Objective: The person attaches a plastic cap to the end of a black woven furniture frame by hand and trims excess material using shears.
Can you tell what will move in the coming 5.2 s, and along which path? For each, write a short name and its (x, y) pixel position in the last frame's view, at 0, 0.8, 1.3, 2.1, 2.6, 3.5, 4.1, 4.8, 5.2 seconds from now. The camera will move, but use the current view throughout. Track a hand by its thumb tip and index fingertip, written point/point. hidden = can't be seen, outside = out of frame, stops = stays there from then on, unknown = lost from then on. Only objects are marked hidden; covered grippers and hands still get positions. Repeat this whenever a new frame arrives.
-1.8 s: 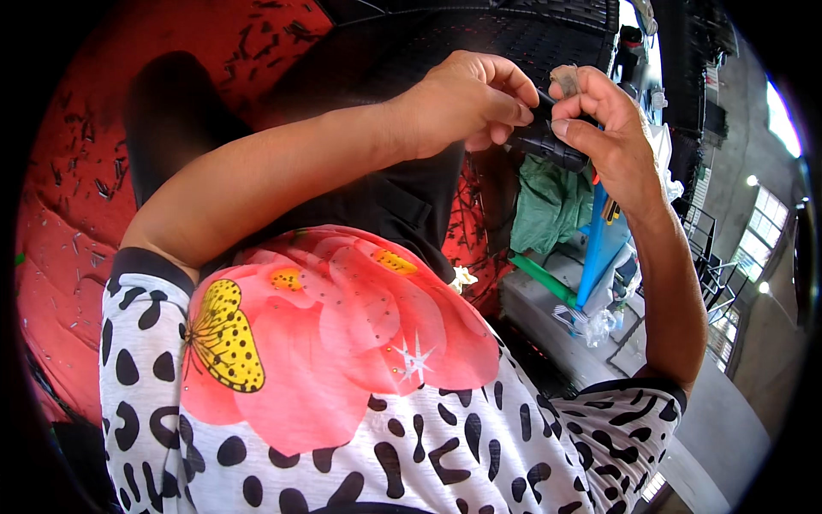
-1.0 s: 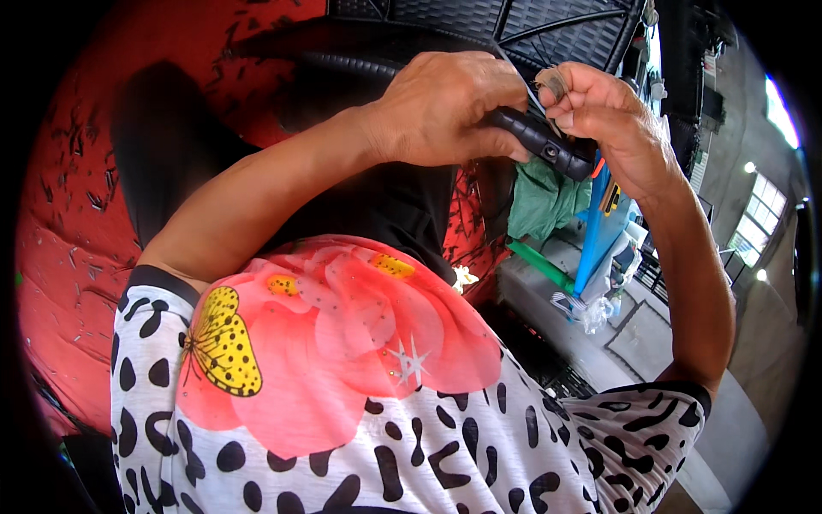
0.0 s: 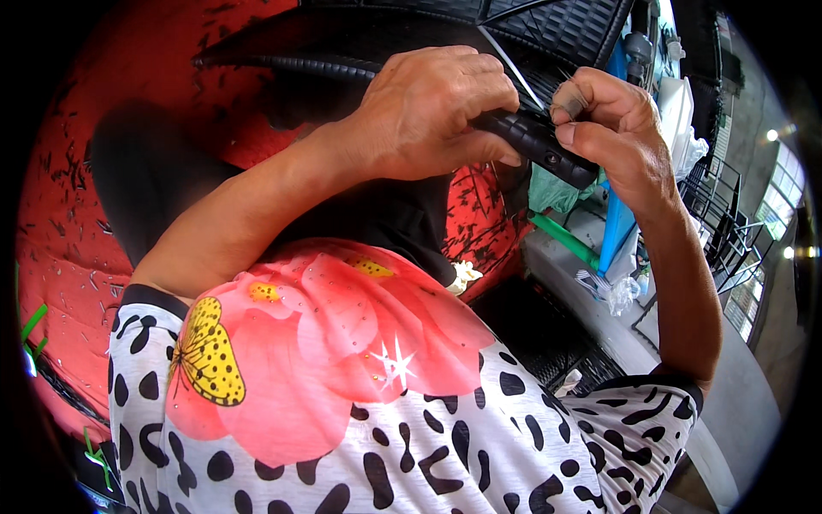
black woven furniture frame: (437, 28) (439, 24) (439, 22) (442, 18) (440, 18) (464, 13) (430, 22) (431, 17) (428, 26)
left hand: (500, 156)/(505, 100) (511, 164)/(491, 93) (499, 156)/(488, 92) (502, 139)/(493, 88) (498, 140)/(489, 88) (485, 130)/(446, 78) (497, 157)/(516, 104) (502, 149)/(519, 98) (505, 152)/(516, 97)
right hand: (561, 125)/(560, 121) (567, 125)/(557, 119) (563, 129)/(550, 119) (562, 109)/(566, 109) (552, 121)/(557, 114) (549, 157)/(541, 109) (557, 154)/(541, 126) (512, 173)/(562, 113) (528, 170)/(560, 125)

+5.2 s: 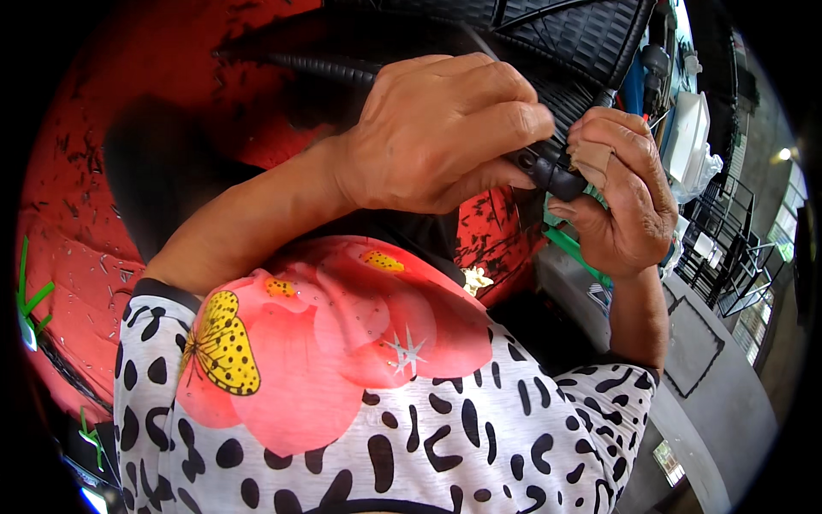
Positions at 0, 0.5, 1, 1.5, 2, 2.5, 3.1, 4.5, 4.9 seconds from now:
black woven furniture frame: (450, 35) (450, 29) (468, 22) outside (137, 2) (118, 17) (129, 20) hidden hidden
right hand: (551, 202)/(588, 154) (547, 206)/(593, 140) (500, 180)/(550, 125) (321, 39)/outside unknown

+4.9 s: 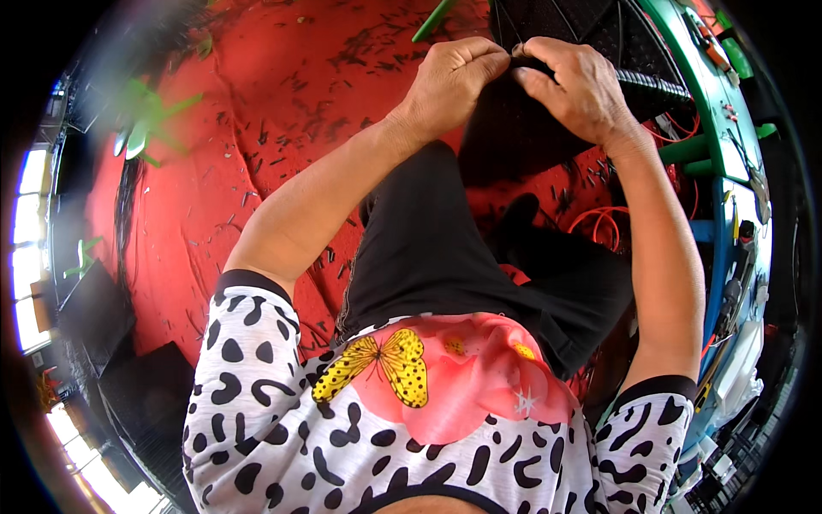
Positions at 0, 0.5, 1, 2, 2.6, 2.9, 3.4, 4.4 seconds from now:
black woven furniture frame: (539, 109) (546, 95) (566, 103) (547, 93) (503, 32) (512, 26) (508, 17) (515, 33)
left hand: (504, 56)/(510, 61) (480, 44)/(488, 57) (493, 77)/(497, 44) (516, 89)/(497, 79) (504, 92)/(471, 65) (488, 115)/(464, 65) (482, 86)/(458, 57) (505, 103)/(488, 85)
right hand: (523, 68)/(526, 48) (502, 59)/(509, 51) (519, 40)/(516, 44) (503, 65)/(537, 77) (470, 57)/(532, 74) (464, 53)/(526, 69) (472, 77)/(474, 35) (498, 64)/(500, 47)

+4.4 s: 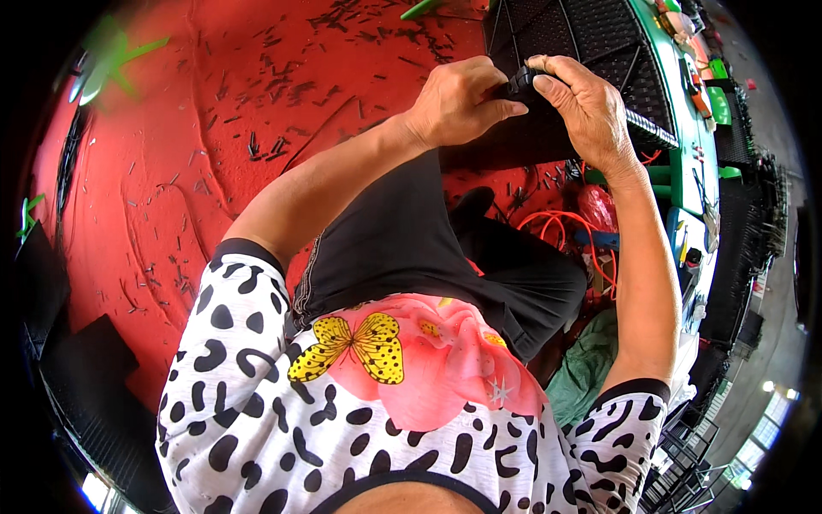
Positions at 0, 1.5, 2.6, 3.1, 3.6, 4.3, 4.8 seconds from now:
black woven furniture frame: (552, 49) (559, 81) (566, 121) (568, 174) (571, 179) (571, 188) (576, 190)
left hand: (516, 107)/(504, 87) (535, 67)/(538, 81) (539, 190)/(545, 163) (546, 252)/(559, 234) (554, 257)/(566, 232) (552, 251)/(575, 236) (542, 245)/(574, 243)
right hand: (534, 75)/(534, 57) (545, 78)/(540, 51) (571, 183)/(575, 155) (589, 245)/(590, 218) (596, 244)/(598, 222) stops

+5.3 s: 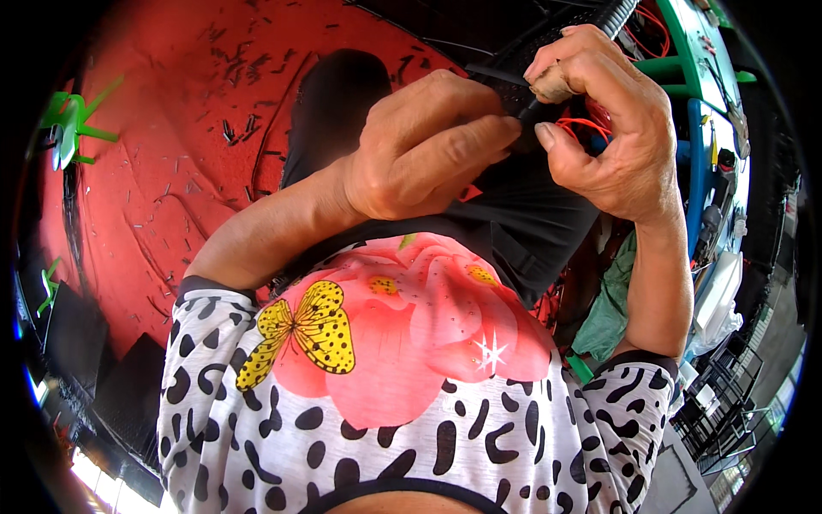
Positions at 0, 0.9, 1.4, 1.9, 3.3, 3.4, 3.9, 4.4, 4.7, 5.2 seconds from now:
black woven furniture frame: (507, 49) (493, 52) (504, 48) (530, 53) (554, 53) (545, 51) (555, 48) (562, 60) (561, 68) (552, 75)
left hand: (494, 142)/(515, 114) (499, 149)/(496, 112) (506, 150)/(519, 109) (536, 158)/(547, 124) (578, 160)/(577, 145) (578, 155)/(577, 141) (582, 147)/(579, 136) (576, 190)/(593, 159) (573, 192)/(593, 152) (563, 163)/(585, 134)
right hand: (559, 118)/(560, 94) (534, 144)/(541, 90) (583, 127)/(606, 90) (584, 158)/(610, 125) (622, 187)/(623, 144) (604, 200)/(616, 142) (622, 151)/(614, 124) (644, 170)/(635, 143) (631, 163)/(620, 140) (602, 135)/(602, 122)

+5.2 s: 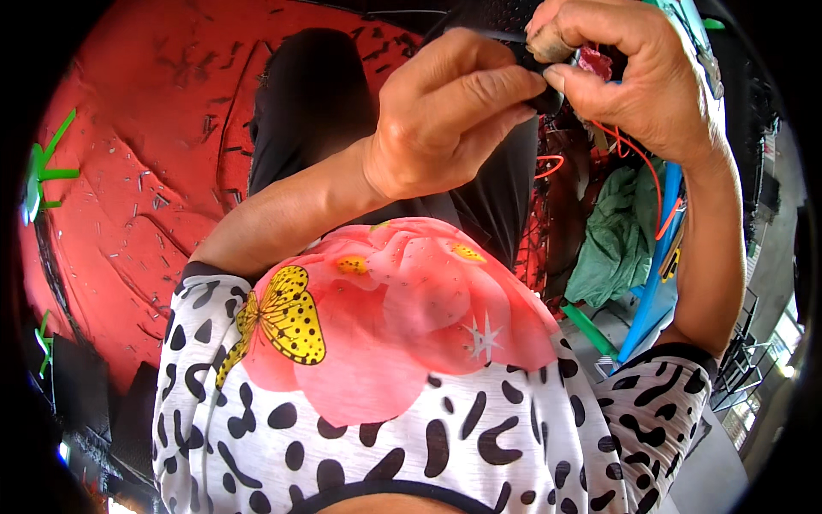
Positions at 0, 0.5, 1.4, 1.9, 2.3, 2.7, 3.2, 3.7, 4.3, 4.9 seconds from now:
black woven furniture frame: (501, 18) (505, 62) (483, 1) (501, 2) (498, 2) (492, 4) (487, 4) (486, 11) outside (508, 33)
left hand: (525, 106)/(544, 73) (506, 73)/(510, 46) (508, 103)/(512, 45) (513, 109)/(510, 69) (511, 110)/(507, 63) (509, 118)/(507, 65) (517, 131)/(506, 82) (502, 120)/(473, 77) (500, 113)/(493, 72) (557, 179)/(544, 120)
right hand: (562, 73)/(561, 59) (535, 47)/(533, 32) (522, 101)/(513, 40) (599, 99)/(595, 20) (541, 75)/(550, 24) (533, 92)/(536, 28) (523, 108)/(531, 47) (496, 52)/(502, 36) (530, 50)/(521, 31) (586, 121)/(579, 85)

